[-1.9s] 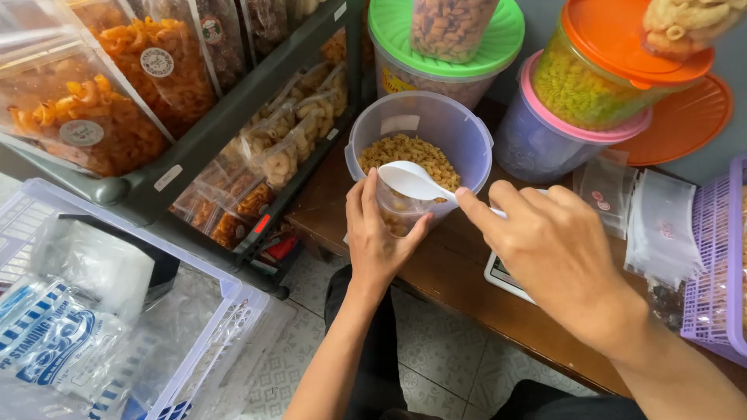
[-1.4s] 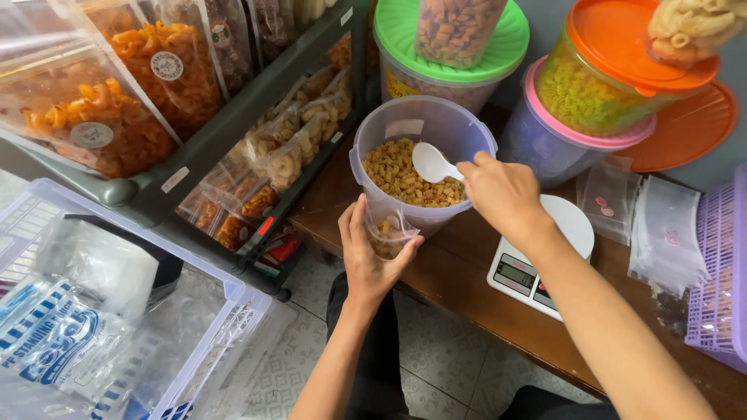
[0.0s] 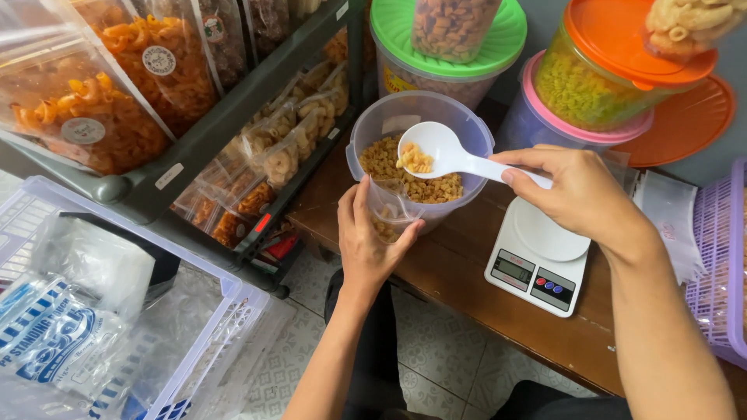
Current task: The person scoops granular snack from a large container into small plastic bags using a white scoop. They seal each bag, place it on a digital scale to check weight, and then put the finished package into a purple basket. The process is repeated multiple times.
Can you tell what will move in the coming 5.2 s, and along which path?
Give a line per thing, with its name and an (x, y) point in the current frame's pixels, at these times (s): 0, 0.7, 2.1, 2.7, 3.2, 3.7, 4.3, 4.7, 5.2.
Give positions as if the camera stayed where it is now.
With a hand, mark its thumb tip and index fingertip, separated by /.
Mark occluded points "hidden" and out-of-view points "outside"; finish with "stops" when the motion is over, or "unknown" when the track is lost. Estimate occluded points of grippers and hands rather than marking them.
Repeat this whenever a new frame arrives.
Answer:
white plastic scoop: (458, 161) (425, 194) (438, 167) (456, 159) (467, 164) (443, 172) (441, 161) (445, 154) (436, 165)
small clear zip bag of snack: (390, 216) (391, 217) (385, 217) (394, 204) (404, 199) (400, 202) (403, 242) stops
left hand: (421, 221)/(366, 177) (423, 220)/(364, 177) (416, 223)/(359, 179) (424, 215)/(370, 167) (433, 208)/(383, 159) (431, 207)/(372, 162) (432, 252)/(380, 220) (430, 250)/(383, 215) (428, 250)/(381, 213)
right hand: (508, 176)/(491, 158) (485, 216)/(460, 198) (472, 176)/(461, 164) (494, 172)/(483, 162) (523, 180)/(501, 159) (492, 197)/(480, 176) (474, 183)/(465, 169) (474, 172)/(467, 161) (461, 174)/(456, 170)

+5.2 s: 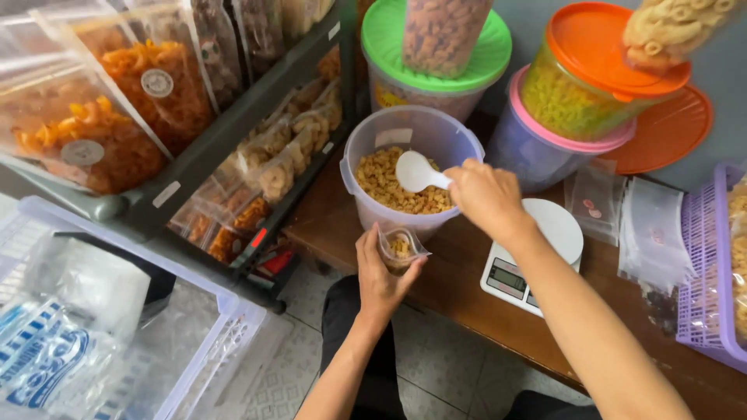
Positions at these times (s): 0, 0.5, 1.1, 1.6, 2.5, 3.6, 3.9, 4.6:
white plastic scoop: (428, 176) (406, 185) (435, 167) (425, 188) (402, 184) (452, 168) (436, 182) (431, 176)
small clear zip bag of snack: (399, 247) (389, 239) (380, 228) (387, 221) (356, 232) (392, 206) (393, 211) (377, 231)
left hand: (423, 259)/(375, 225) (417, 251)/(361, 212) (407, 237)/(355, 197) (412, 224)/(362, 186) (385, 239)/(330, 204) (417, 219)/(369, 177) (416, 219)/(370, 179) (406, 236)/(357, 206)
right hand: (453, 184)/(448, 180) (434, 193)/(426, 186) (471, 181)/(460, 167) (481, 213)/(460, 190) (427, 187)/(419, 183) (502, 184)/(481, 164) (489, 203)/(471, 181) (463, 188)/(456, 182)

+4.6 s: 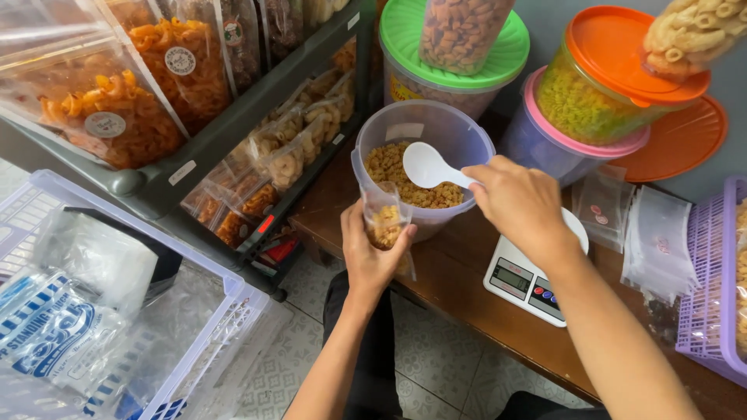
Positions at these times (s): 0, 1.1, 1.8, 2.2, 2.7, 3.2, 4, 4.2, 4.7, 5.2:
white plastic scoop: (444, 173) (423, 171) (421, 193) (448, 173) (414, 177) (440, 165) (426, 191) (418, 193) (412, 191) (412, 193)
small clear zip bag of snack: (386, 224) (381, 222) (385, 221) (380, 218) (369, 218) (379, 217) (386, 218) (384, 215) stops
left hand: (415, 230)/(368, 198) (408, 231)/(360, 196) (412, 226)/(365, 189) (409, 227)/(359, 190) (397, 227)/(348, 192) (406, 226)/(359, 189) (412, 226)/(365, 186) (412, 226)/(364, 187) (408, 224)/(363, 188) (407, 223)/(357, 188)
right hand: (474, 186)/(468, 180) (452, 184)/(446, 172) (481, 219)/(459, 198) (474, 184)/(471, 179) (441, 183)/(433, 177) (475, 177)/(466, 165) (491, 205)/(461, 197) (482, 209)/(454, 200) (489, 208)/(447, 205) (484, 214)/(447, 207)

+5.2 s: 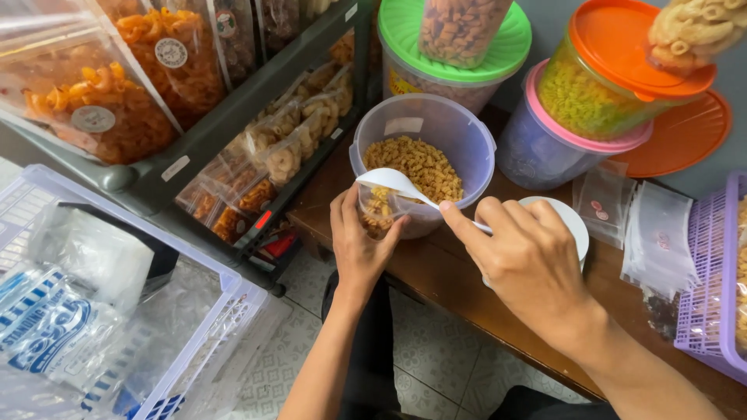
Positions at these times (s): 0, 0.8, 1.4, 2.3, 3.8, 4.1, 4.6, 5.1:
white plastic scoop: (411, 190) (417, 199) (452, 159) stops
small clear zip bag of snack: (378, 211) (378, 217) (380, 213) (422, 247) (459, 306) (465, 302) (469, 303) (462, 311)
left hand: (406, 219)/(355, 184) (407, 219)/(357, 186) (407, 222)/(357, 185) (444, 266)/(408, 233) (481, 278)/(472, 280) (493, 298)/(482, 268) (504, 297)/(496, 295) (492, 293)/(484, 290)
right hand: (485, 212)/(447, 204) (463, 228)/(451, 202) (485, 174)/(476, 164) (425, 256)/(426, 231) (485, 286)/(480, 283) (493, 288)/(490, 275) (493, 294)/(491, 289) (493, 290)/(490, 292)

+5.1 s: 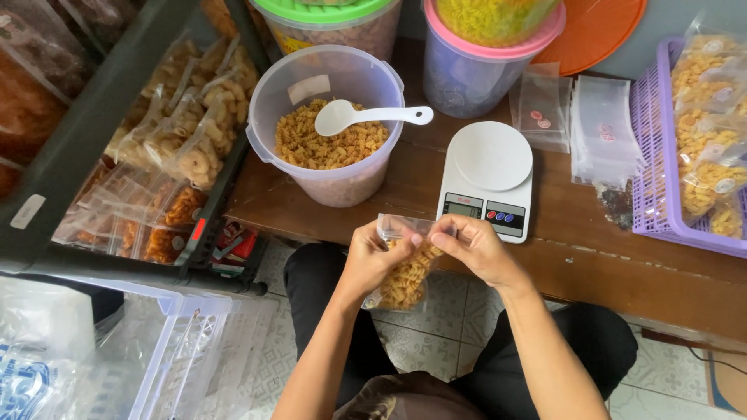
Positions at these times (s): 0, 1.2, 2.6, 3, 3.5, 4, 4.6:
small clear zip bag of snack: (403, 266) (418, 257) (446, 260) (452, 249) (466, 249) (456, 257) (466, 241)
left hand: (425, 240)/(418, 239) (427, 237)/(422, 235) (453, 236)/(452, 237) (450, 231)/(445, 236) (463, 240)/(463, 245) (461, 248)/(453, 249) (465, 264)/(458, 198)
right hand: (430, 236)/(429, 238) (445, 241)/(442, 243) (475, 243)/(473, 244) (480, 248)/(479, 249) (482, 255)/(483, 254) (480, 255)/(474, 252) (476, 254)/(472, 255)

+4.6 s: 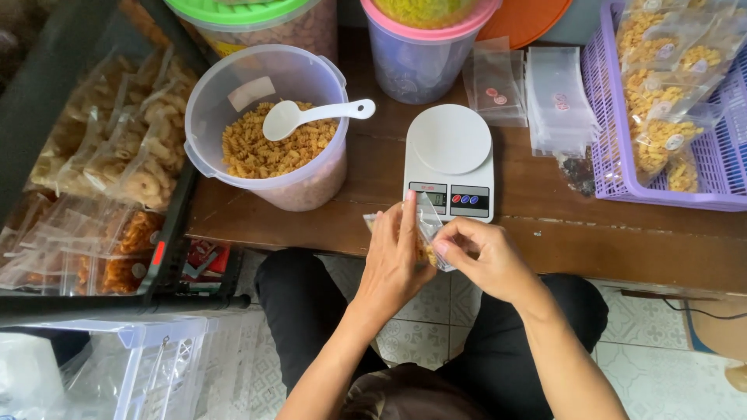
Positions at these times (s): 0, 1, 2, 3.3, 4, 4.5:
small clear zip bag of snack: (425, 233) (418, 243) (426, 257) (459, 165) (459, 131) (459, 131)
left hand: (429, 256)/(409, 191) (429, 268)/(429, 207) (431, 220)/(427, 223) (443, 119)/(441, 124) (419, 121)/(415, 125) (422, 129)/(420, 126)
right hand: (435, 245)/(432, 247) (447, 225)/(426, 244) (453, 224)/(451, 228) (485, 118)/(485, 119) (531, 121)/(521, 120) (511, 139)/(503, 137)

